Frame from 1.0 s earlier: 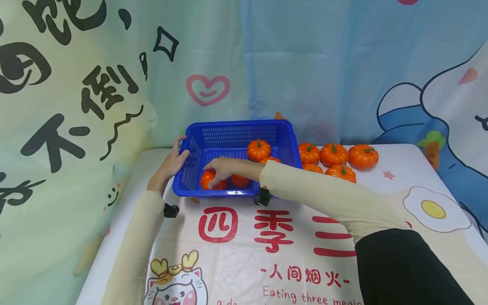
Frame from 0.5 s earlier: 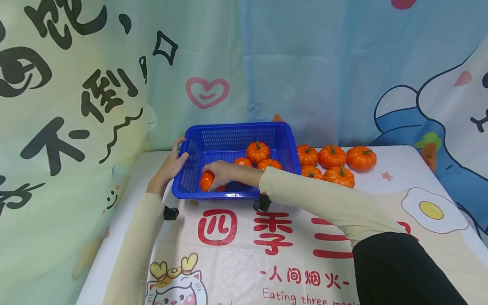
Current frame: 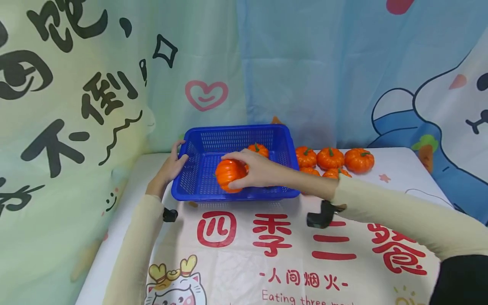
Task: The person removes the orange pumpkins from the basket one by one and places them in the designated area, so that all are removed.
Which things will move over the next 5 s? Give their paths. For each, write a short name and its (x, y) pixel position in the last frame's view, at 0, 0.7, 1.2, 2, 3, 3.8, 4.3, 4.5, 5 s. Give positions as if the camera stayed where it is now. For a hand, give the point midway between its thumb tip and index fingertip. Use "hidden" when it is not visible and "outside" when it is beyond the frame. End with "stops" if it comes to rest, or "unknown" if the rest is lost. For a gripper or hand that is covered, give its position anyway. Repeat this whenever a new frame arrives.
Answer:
small orange pumpkin: (230, 175) (306, 222) (316, 238) (375, 181) (369, 182) stops
right hand: (232, 172) (310, 216) (321, 230) (381, 179) (375, 181) (379, 171) (339, 184) (326, 183) (249, 170)

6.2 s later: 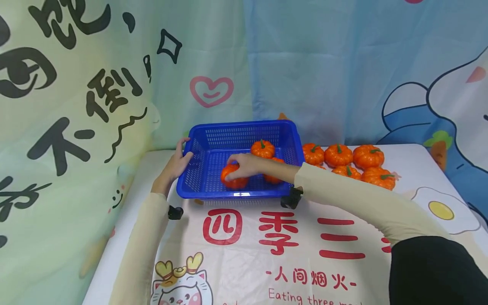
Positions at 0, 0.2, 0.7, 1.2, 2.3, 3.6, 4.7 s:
small orange pumpkin: (234, 177) (240, 171) (302, 219) (331, 236) (331, 212) (318, 204) (318, 205)
right hand: (234, 171) (241, 166) (304, 209) (338, 224) (337, 207) (330, 206) (314, 188)

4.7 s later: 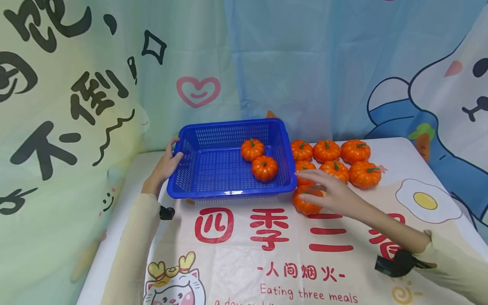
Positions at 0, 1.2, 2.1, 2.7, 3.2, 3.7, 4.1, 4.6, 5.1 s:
small orange pumpkin: (252, 150) (248, 150) (328, 202) (346, 213) (342, 202) stops
right hand: (301, 183) (252, 144) (335, 198) (352, 209) (347, 197) (347, 197) (349, 196) (347, 192) (316, 199)

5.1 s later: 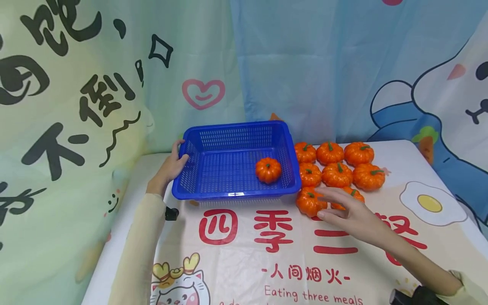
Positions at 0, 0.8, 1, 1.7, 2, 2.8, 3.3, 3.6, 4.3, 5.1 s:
small orange pumpkin: (268, 170) (266, 170) (265, 169) (263, 167) (263, 166) (262, 166) (261, 166) (260, 163) (287, 208) (395, 196)
right hand: (320, 200) (271, 167) (268, 167) (263, 166) (262, 166) (261, 166) (259, 165) (258, 161) (286, 202) (391, 190)

